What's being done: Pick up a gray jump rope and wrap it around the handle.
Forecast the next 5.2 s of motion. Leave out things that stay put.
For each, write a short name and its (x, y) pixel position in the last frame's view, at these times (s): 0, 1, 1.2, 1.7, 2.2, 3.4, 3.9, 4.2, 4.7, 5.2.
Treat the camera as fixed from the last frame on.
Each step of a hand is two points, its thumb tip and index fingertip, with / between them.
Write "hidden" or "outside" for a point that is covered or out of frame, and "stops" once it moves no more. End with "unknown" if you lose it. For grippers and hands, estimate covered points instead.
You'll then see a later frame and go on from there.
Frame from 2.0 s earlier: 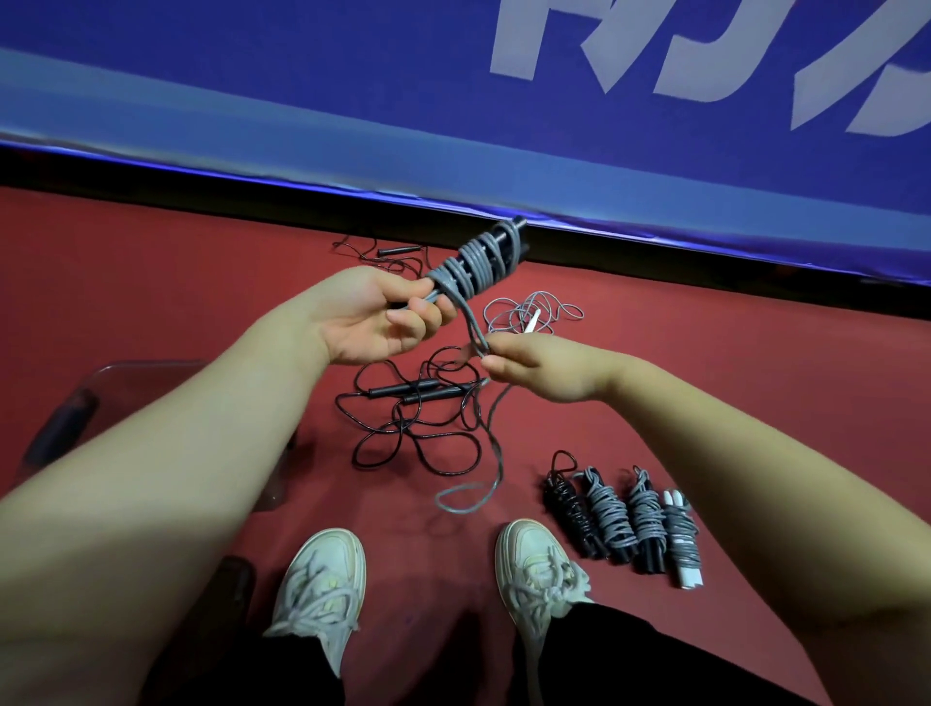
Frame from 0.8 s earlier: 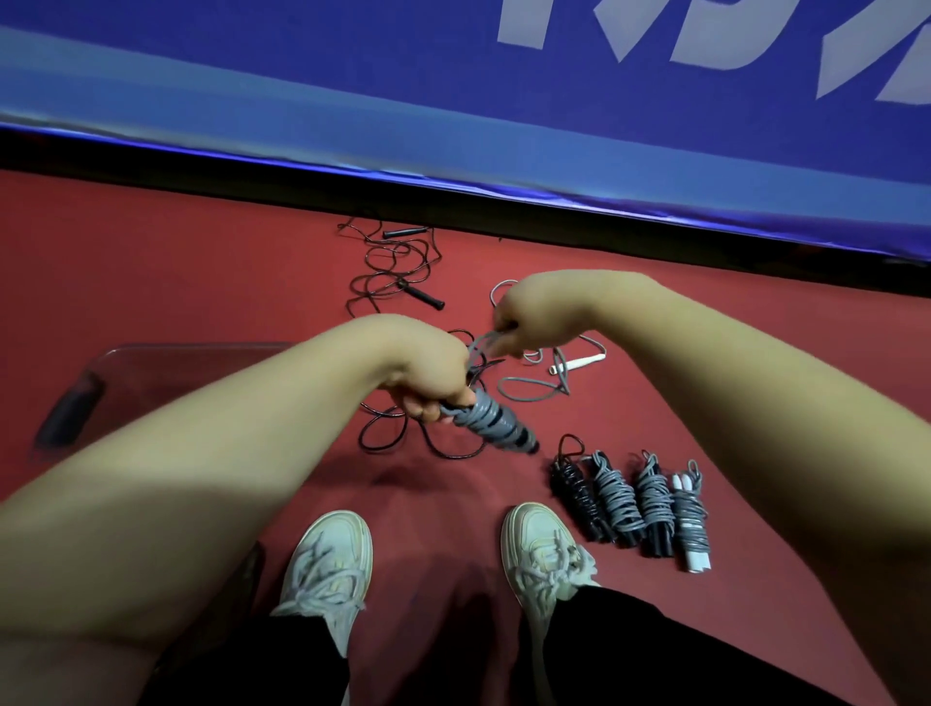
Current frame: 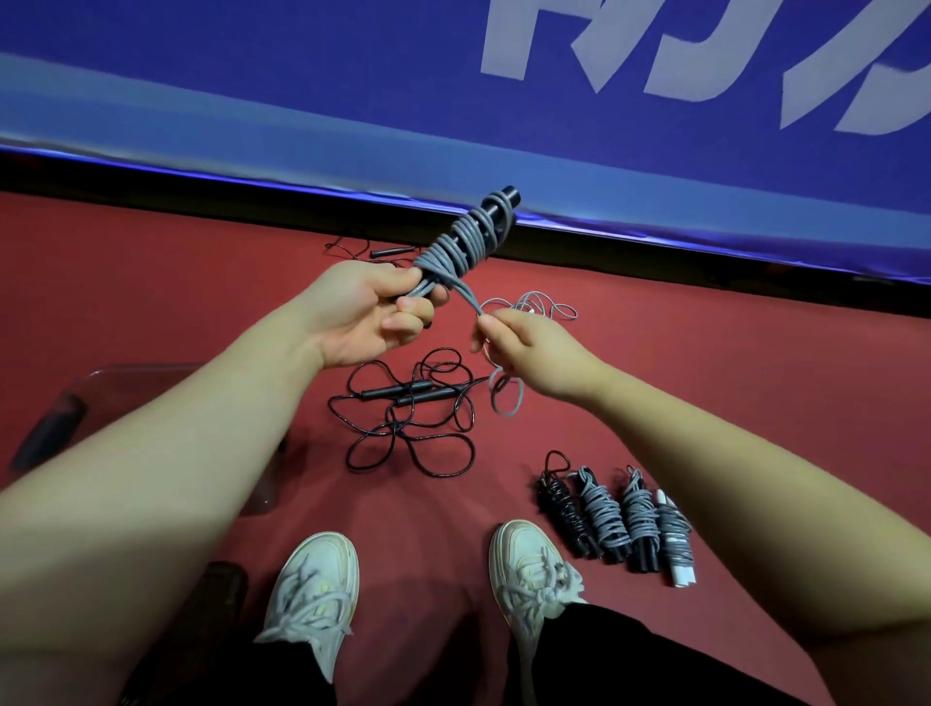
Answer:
gray jump rope with black handles: (463, 245) (443, 366) (452, 313) (448, 236) (506, 427) (482, 452) (486, 326) (465, 311) (451, 285) (451, 264)
left hand: (423, 284)/(441, 281) (413, 364)/(426, 374) (415, 326)/(432, 329) (406, 272)/(420, 263) (462, 389)/(469, 394) (443, 394)/(469, 397) (479, 384)/(486, 356) (478, 374)/(496, 337) (486, 276)/(467, 287) (482, 266)/(470, 285)
right hand: (476, 316)/(473, 352) (484, 350)/(477, 351) (476, 339)/(467, 336) (461, 380)/(464, 392) (512, 347)/(518, 367) (494, 419)/(457, 441) (461, 314)/(462, 303) (441, 318)/(447, 302) (517, 269)/(512, 265) (525, 199)/(521, 198)

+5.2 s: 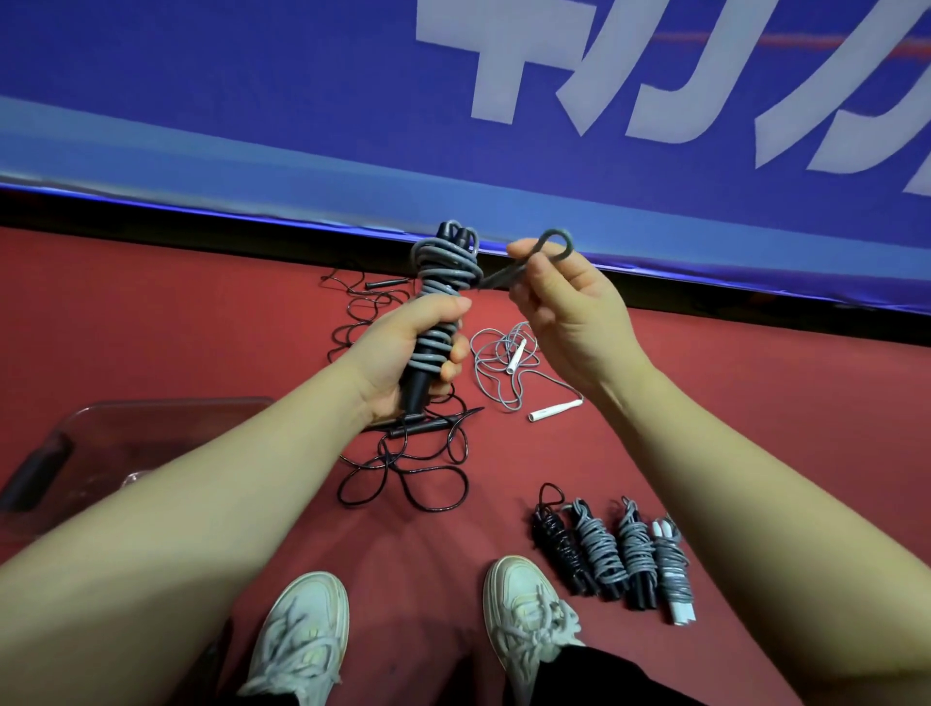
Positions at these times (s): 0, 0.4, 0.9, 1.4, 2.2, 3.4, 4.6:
gray jump rope with black handles: (439, 309) (444, 324) (436, 319) (445, 321) (436, 334) (422, 346) (420, 337)
left hand: (470, 309)/(459, 326) (480, 336)/(463, 345) (471, 346)/(451, 334) (476, 350)/(461, 331) (464, 383)/(451, 364) (436, 390)/(447, 377) (454, 376)/(435, 352)
right hand: (509, 249)/(505, 249) (500, 253)/(484, 261) (496, 286)/(481, 275) (498, 283)/(467, 276) (483, 306)/(485, 306) (495, 308)/(465, 295) (475, 330)/(475, 305)

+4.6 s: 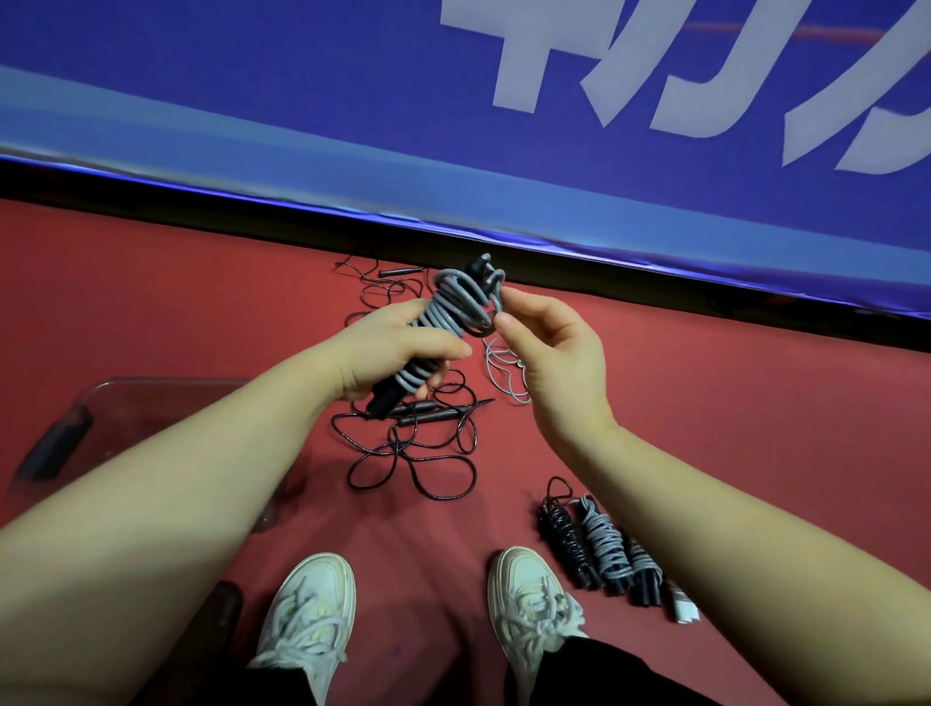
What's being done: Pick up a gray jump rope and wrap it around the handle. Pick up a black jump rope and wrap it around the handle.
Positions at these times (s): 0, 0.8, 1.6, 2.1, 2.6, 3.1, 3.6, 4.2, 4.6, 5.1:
gray jump rope with black handles: (441, 323) (454, 359) (468, 351) (508, 345) (559, 380) (513, 511) (507, 543) stops
black jump rope with thick handles: (419, 413) (419, 413) (419, 413) (419, 413) (419, 413) (419, 413) (419, 413) (419, 413) (413, 380) (409, 387)
left hand: (473, 363)/(454, 339) (468, 396)/(445, 374) (485, 402)/(455, 354) (496, 385)/(483, 357) (553, 426)/(531, 403) (467, 483)/(461, 474) (423, 454)/(418, 451) (389, 410)/(384, 404) (393, 419)/(396, 408) (390, 430)/(394, 424)
right hand: (496, 318)/(498, 293) (503, 308)/(511, 322) (478, 330)/(482, 328) (503, 317)/(511, 321) (541, 366)/(556, 360) (502, 504)/(527, 489) (500, 508)/(507, 494) (451, 407)/(441, 402) (440, 413)/(424, 391) (421, 422)/(428, 412)

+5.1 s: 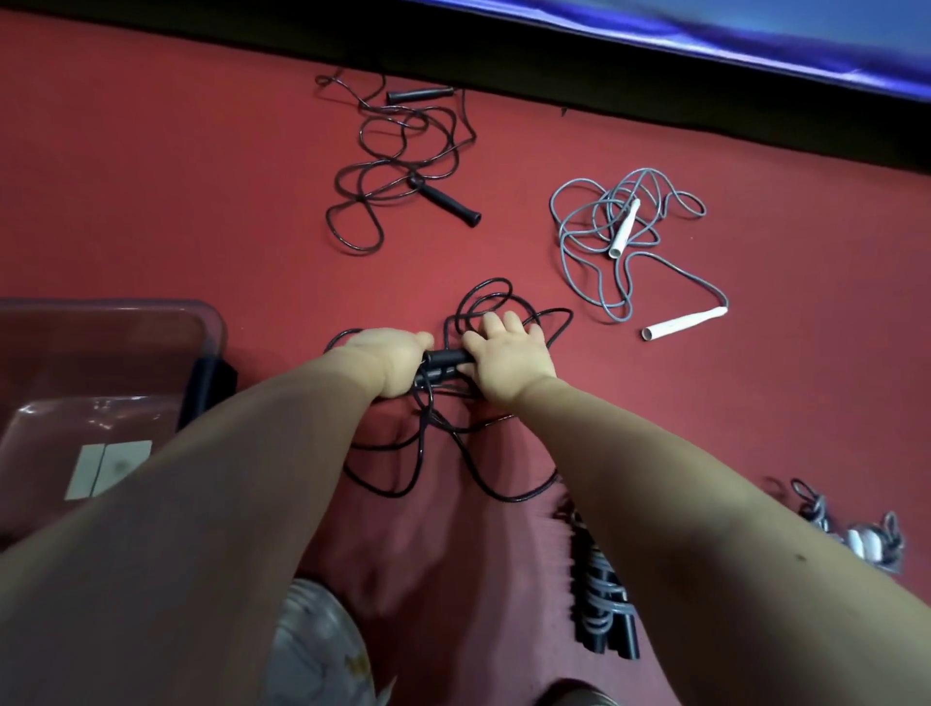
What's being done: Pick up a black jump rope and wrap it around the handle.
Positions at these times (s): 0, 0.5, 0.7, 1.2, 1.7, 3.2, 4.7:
black jump rope with thick handles: (442, 365) (473, 288) (485, 213) (650, 247) (766, 304) hidden outside
left hand: (410, 371)/(417, 357) (443, 299)/(452, 286) (458, 229)/(466, 211) (648, 230)/(672, 193) (424, 472)/(461, 364) unknown
right hand: (460, 358)/(470, 337) (523, 291)/(498, 264) (548, 225)/(548, 187) (738, 198)/(739, 129) outside unknown

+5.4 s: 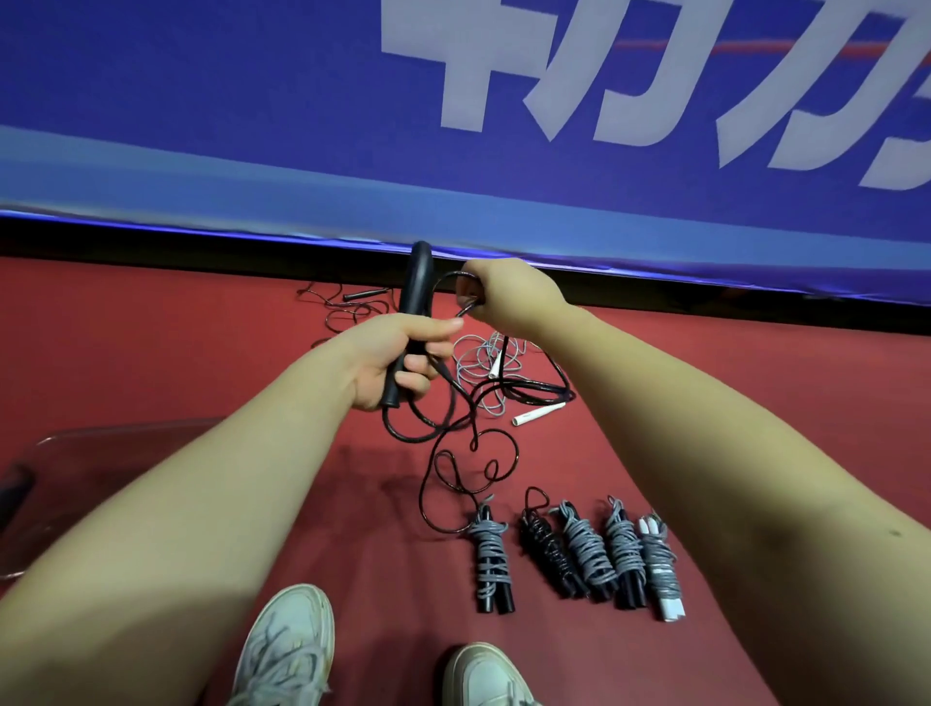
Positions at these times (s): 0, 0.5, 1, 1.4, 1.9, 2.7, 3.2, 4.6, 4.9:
black jump rope with thick handles: (409, 326) (297, 335) (416, 289) (431, 203) (334, 213) (419, 355) (423, 368) (375, 344) (404, 378)
left hand: (465, 330)/(444, 338) (342, 334)/(324, 339) (457, 311)/(432, 299) (480, 236)/(447, 225) (379, 230)/(361, 230) (461, 367)/(439, 377) (477, 391)/(434, 390) (402, 331)/(389, 352) (433, 427)/(432, 386)
right hand: (472, 297)/(465, 292) (580, 248)/(596, 232) (524, 415)/(535, 361) (449, 405)/(408, 388) (543, 332)/(549, 334) (445, 266)/(418, 264) (424, 306)/(425, 308) (419, 354)/(425, 317) (441, 328)/(421, 289)

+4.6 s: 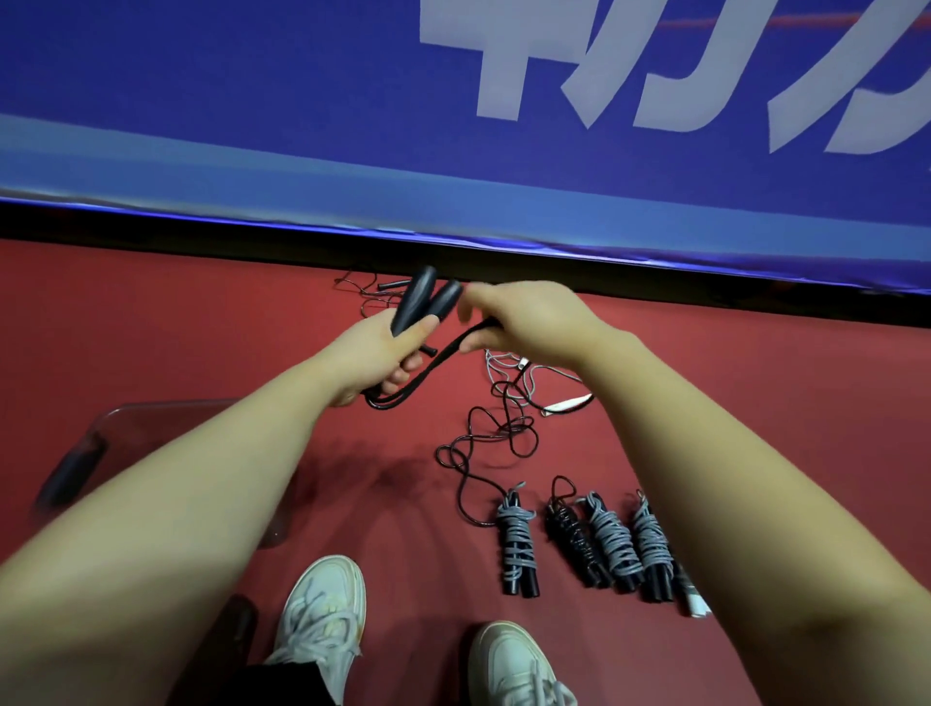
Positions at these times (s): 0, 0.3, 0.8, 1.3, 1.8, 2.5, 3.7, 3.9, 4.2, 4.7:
black jump rope with thick handles: (410, 329) (437, 361) (437, 362) (437, 388) (436, 383) (445, 387) (448, 370) (437, 370) (421, 381) (422, 379)
left hand: (436, 316)/(422, 337) (464, 409)/(463, 371) (461, 389)/(431, 377) (471, 407)/(447, 406) (463, 385)/(446, 414) (478, 404)/(482, 410) (485, 387)/(463, 379) (471, 386)/(448, 377) (450, 395)/(440, 388) (456, 400)/(435, 399)
right hand: (452, 339)/(458, 304) (473, 314)/(455, 276) (483, 365)/(463, 264) (477, 382)/(427, 340) (486, 392)/(467, 358) (489, 386)/(477, 345) (489, 366)/(474, 329) (477, 365)/(455, 302) (484, 340)/(486, 325) (460, 327)/(450, 347)

